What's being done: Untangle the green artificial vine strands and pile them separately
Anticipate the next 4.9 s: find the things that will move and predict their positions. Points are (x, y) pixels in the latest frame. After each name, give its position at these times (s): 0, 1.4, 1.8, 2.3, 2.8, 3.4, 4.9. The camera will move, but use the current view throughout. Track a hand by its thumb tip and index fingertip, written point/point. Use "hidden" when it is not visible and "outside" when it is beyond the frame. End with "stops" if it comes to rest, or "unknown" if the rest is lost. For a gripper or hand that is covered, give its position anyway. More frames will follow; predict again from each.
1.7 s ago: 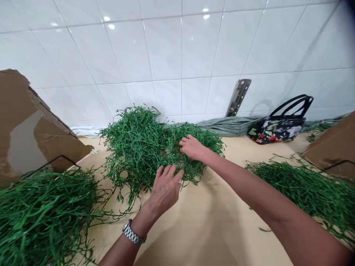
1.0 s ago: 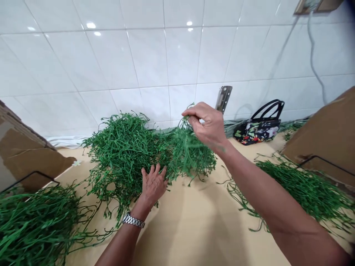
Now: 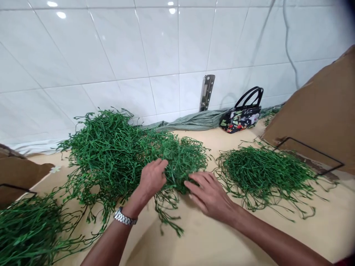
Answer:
tangled clump of green vines: (180, 159) (156, 147) (159, 149) (166, 149) (165, 148) (163, 143) (169, 145)
branched green vine strand: hidden hidden hidden hidden hidden (190, 160) (191, 247)
left hand: (159, 171)/(166, 168) (120, 156)/(128, 150) (141, 172)/(152, 157) (149, 183)/(154, 178) (177, 170)/(177, 157) (167, 144)/(165, 139) (173, 226)/(175, 233)
right hand: (190, 199)/(181, 189) (195, 148)/(194, 147) (166, 151)/(163, 146) (184, 131)/(181, 130) (177, 131)/(174, 128) (203, 146)/(197, 142) (208, 217)/(201, 199)

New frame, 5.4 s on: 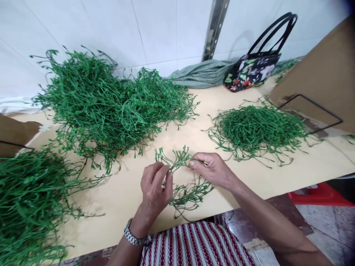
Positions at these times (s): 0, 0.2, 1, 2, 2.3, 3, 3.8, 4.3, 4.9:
branched green vine strand: (184, 183) (185, 185) (184, 201) (187, 205) (183, 198) (185, 200) (184, 205) (184, 208) (179, 207)
small bunch of green sprigs: hidden hidden hidden hidden (207, 161) (189, 170) (188, 176) (192, 188) (200, 174)
left hand: (170, 174)/(172, 170) (177, 172)/(180, 168) (179, 171)/(182, 173) (179, 191)/(178, 203) (183, 175)/(185, 178) (183, 174)/(183, 169) (183, 177)/(182, 187) (185, 194)/(175, 206) (181, 180)/(181, 186)
right hand: (189, 163)/(194, 173) (189, 169)/(189, 175) (178, 179)/(173, 165) (192, 188)/(202, 195) (196, 168)/(195, 168) (183, 177)/(184, 175) (181, 186)/(182, 178) (186, 197)/(193, 199) (195, 181)/(192, 184)

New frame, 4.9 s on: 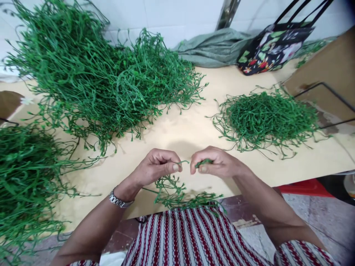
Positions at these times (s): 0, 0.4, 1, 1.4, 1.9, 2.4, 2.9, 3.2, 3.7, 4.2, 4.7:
small bunch of green sprigs: (204, 163) (300, 87) hidden hidden hidden hidden hidden hidden hidden hidden hidden
left hand: (182, 168)/(181, 173) (173, 146)/(175, 145) (169, 146)/(172, 142) (174, 149)/(172, 148) (173, 149)/(174, 146) (171, 147)/(169, 144) (169, 146)/(166, 146) (169, 148)/(167, 148) (169, 150)/(168, 151) (173, 150)/(171, 153) (170, 156)/(168, 164)
right hand: (198, 170)/(193, 172) (278, 91)/(295, 89) (250, 104)/(246, 99) (176, 150)/(174, 150) (177, 153)/(176, 150) (175, 154)/(172, 146) (170, 152)/(172, 151) (174, 157)/(171, 154) (179, 152)/(178, 151) (181, 148)/(177, 148) (177, 160)/(175, 157)

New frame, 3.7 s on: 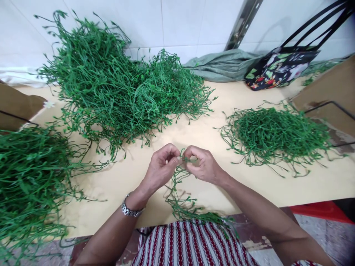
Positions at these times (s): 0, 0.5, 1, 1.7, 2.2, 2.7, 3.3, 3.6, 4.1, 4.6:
branched green vine strand: (186, 206) (188, 205) (186, 207) (188, 205) (189, 204) (192, 203) (191, 199) (191, 199) (191, 200) (194, 199)
left hand: (180, 159)/(179, 160) (184, 159)/(182, 162) (180, 166)/(178, 174) (188, 166)/(182, 169) (186, 159)/(183, 165) (186, 160)/(184, 161) (178, 151)/(174, 157) (177, 149)/(177, 153) (178, 152)/(181, 152) (181, 154)/(185, 150)
right hand: (189, 162)/(188, 161) (191, 158)/(187, 157) (187, 170)/(185, 167) (185, 167)/(186, 168) (181, 165)/(182, 167) (185, 163)/(185, 172) (187, 165)/(184, 173) (259, 118)/(249, 113) (290, 111)/(284, 102) (187, 158)/(183, 161)

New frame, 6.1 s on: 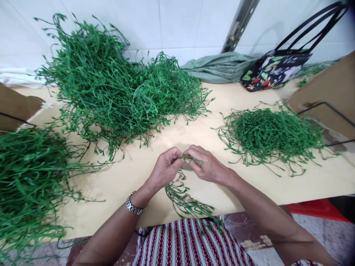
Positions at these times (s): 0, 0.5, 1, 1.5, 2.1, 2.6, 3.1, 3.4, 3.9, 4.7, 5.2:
branched green vine strand: (185, 199) (182, 202) (180, 211) (181, 214) (183, 216) (186, 218) (178, 200) stops
small bunch of green sprigs: hidden hidden hidden hidden hidden hidden hidden hidden hidden (208, 150) (196, 161)
left hand: (183, 161)/(183, 162) (183, 168)/(182, 175) (195, 182)/(191, 186) (198, 190)/(194, 194) (201, 197)/(197, 197) (200, 201)/(195, 201) (185, 159)/(184, 158) (187, 159)/(186, 158) (189, 166)/(185, 168) (187, 166)/(190, 167) (189, 160)/(186, 159)
right hand: (190, 161)/(186, 161) (193, 166)/(194, 172) (193, 182)/(199, 184) (199, 190)/(196, 191) (208, 195)/(201, 197) (213, 199)/(213, 199) (196, 155)/(192, 155) (185, 166)/(181, 161) (191, 163)/(190, 164) (207, 152)/(205, 155) (185, 166)/(187, 166)

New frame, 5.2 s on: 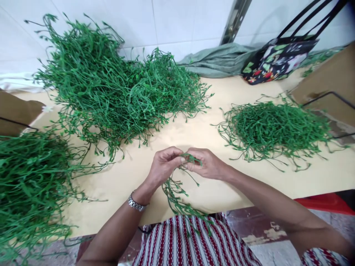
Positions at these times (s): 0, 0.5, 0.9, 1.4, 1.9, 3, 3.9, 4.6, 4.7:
branched green vine strand: (177, 199) (177, 200) (176, 204) (179, 207) (176, 211) (174, 201) (176, 201) (183, 188) (183, 192)
small bunch of green sprigs: (195, 160) (195, 162) (195, 165) (198, 170) (200, 173) (190, 161) (184, 164) (193, 166) (215, 146)
left hand: (188, 159)/(185, 157) (188, 165)/(182, 165) (189, 169)/(184, 171) (188, 179)/(187, 184) (188, 184)/(187, 187) (181, 153)/(178, 157) (179, 150)/(172, 155) (167, 140)/(161, 147) (169, 143)/(167, 149)
right hand: (184, 165)/(186, 165) (189, 165)/(193, 169) (187, 173)/(195, 174) (191, 179)/(199, 180) (192, 181)/(204, 181) (180, 165)/(181, 166) (176, 165)/(179, 173) (179, 172)/(187, 182) (210, 143)/(212, 150)

